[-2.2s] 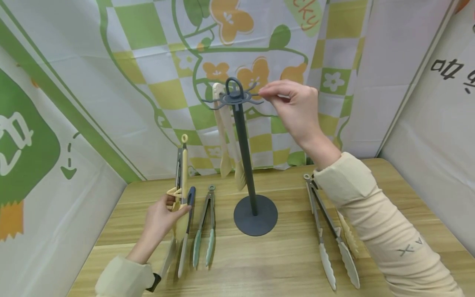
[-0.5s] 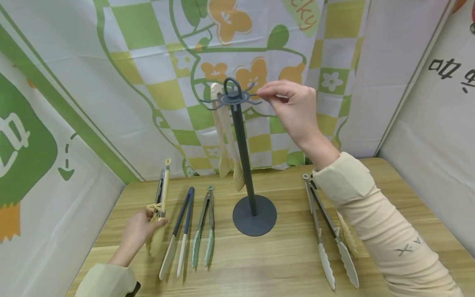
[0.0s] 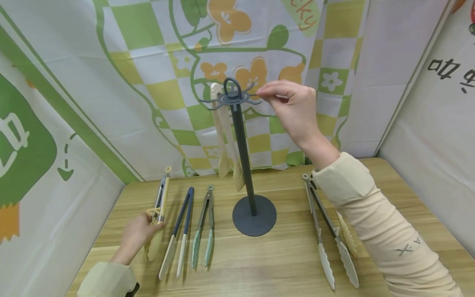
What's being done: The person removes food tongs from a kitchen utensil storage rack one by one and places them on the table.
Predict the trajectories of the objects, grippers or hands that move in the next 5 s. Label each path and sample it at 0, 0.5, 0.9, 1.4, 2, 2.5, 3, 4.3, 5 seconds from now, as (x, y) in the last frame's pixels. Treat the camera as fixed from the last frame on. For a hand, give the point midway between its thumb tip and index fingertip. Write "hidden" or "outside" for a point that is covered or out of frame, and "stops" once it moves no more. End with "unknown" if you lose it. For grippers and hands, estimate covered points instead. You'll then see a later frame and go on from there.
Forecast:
yellow-tipped steel tongs: (157, 214) (157, 219) (160, 224) (163, 226) (165, 229) (165, 228) (166, 229) (163, 227) (163, 227)
left hand: (154, 225) (155, 230) (156, 232) (157, 235) (158, 237) (159, 237) (160, 236) (168, 215) (203, 180)
right hand: (253, 96) (252, 95) (253, 96) (253, 95) (253, 96) (253, 95) (253, 95) (242, 104) (245, 104)

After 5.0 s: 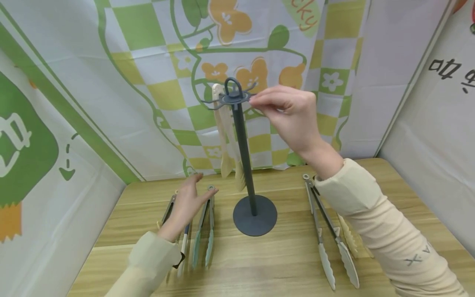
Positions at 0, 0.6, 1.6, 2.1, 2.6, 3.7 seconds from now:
cream plastic tongs: (228, 139) (228, 139) (222, 145) (221, 146) (217, 144) (206, 148)
left hand: (204, 180) (217, 168) (226, 169) (225, 170) (222, 172) (213, 174)

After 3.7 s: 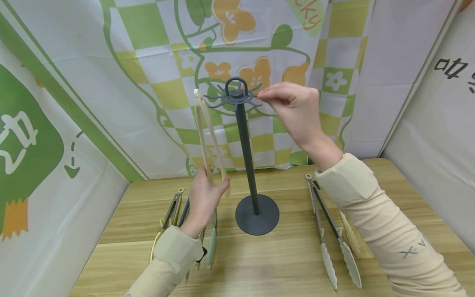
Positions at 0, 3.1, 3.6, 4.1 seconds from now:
cream plastic tongs: (209, 147) (186, 197) (179, 200) (168, 202)
left hand: (215, 173) (183, 212) (175, 216) (164, 217)

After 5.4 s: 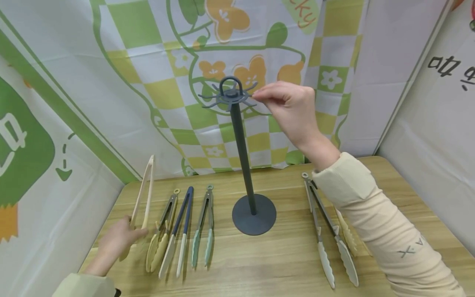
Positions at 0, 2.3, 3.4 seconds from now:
cream plastic tongs: (140, 210) (144, 230) (144, 232)
left hand: (136, 225) (136, 245) (136, 246)

